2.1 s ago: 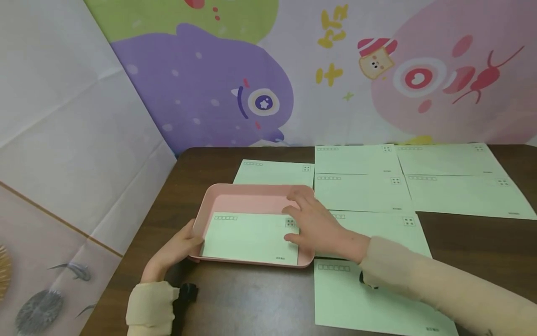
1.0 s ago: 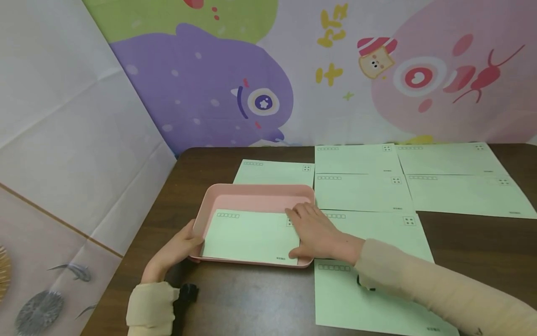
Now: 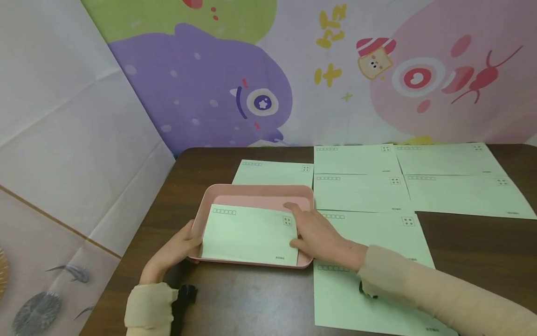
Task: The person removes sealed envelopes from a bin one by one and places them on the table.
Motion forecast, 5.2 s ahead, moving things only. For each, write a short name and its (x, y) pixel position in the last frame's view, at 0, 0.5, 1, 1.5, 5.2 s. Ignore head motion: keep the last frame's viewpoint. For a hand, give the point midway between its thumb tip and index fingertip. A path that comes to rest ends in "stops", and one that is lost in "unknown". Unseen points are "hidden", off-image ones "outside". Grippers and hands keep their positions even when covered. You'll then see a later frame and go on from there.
pale green envelope: (250, 234) (250, 225) (265, 212) (292, 201) (479, 243)
right hand: (285, 220) (289, 212) (303, 195) (335, 187) unknown

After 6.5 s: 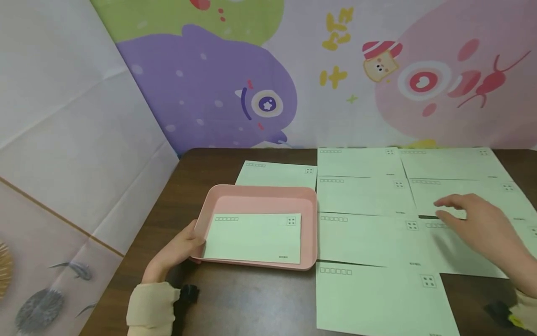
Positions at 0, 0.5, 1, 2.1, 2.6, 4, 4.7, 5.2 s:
pale green envelope: (253, 237) (253, 237) (253, 237) (253, 238) (253, 237) (251, 243) (294, 233) (336, 237)
right hand: (424, 207) (340, 205) (296, 214) (285, 225) (288, 230) (292, 232) (337, 217) (383, 225)

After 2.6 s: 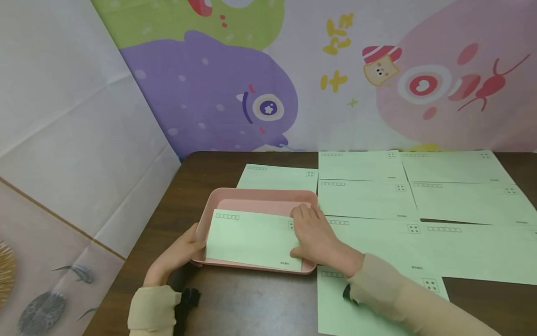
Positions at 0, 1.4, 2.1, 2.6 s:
pale green envelope: (254, 240) (252, 245) (295, 235) (337, 240)
right hand: (289, 233) (293, 234) (338, 220) (384, 228)

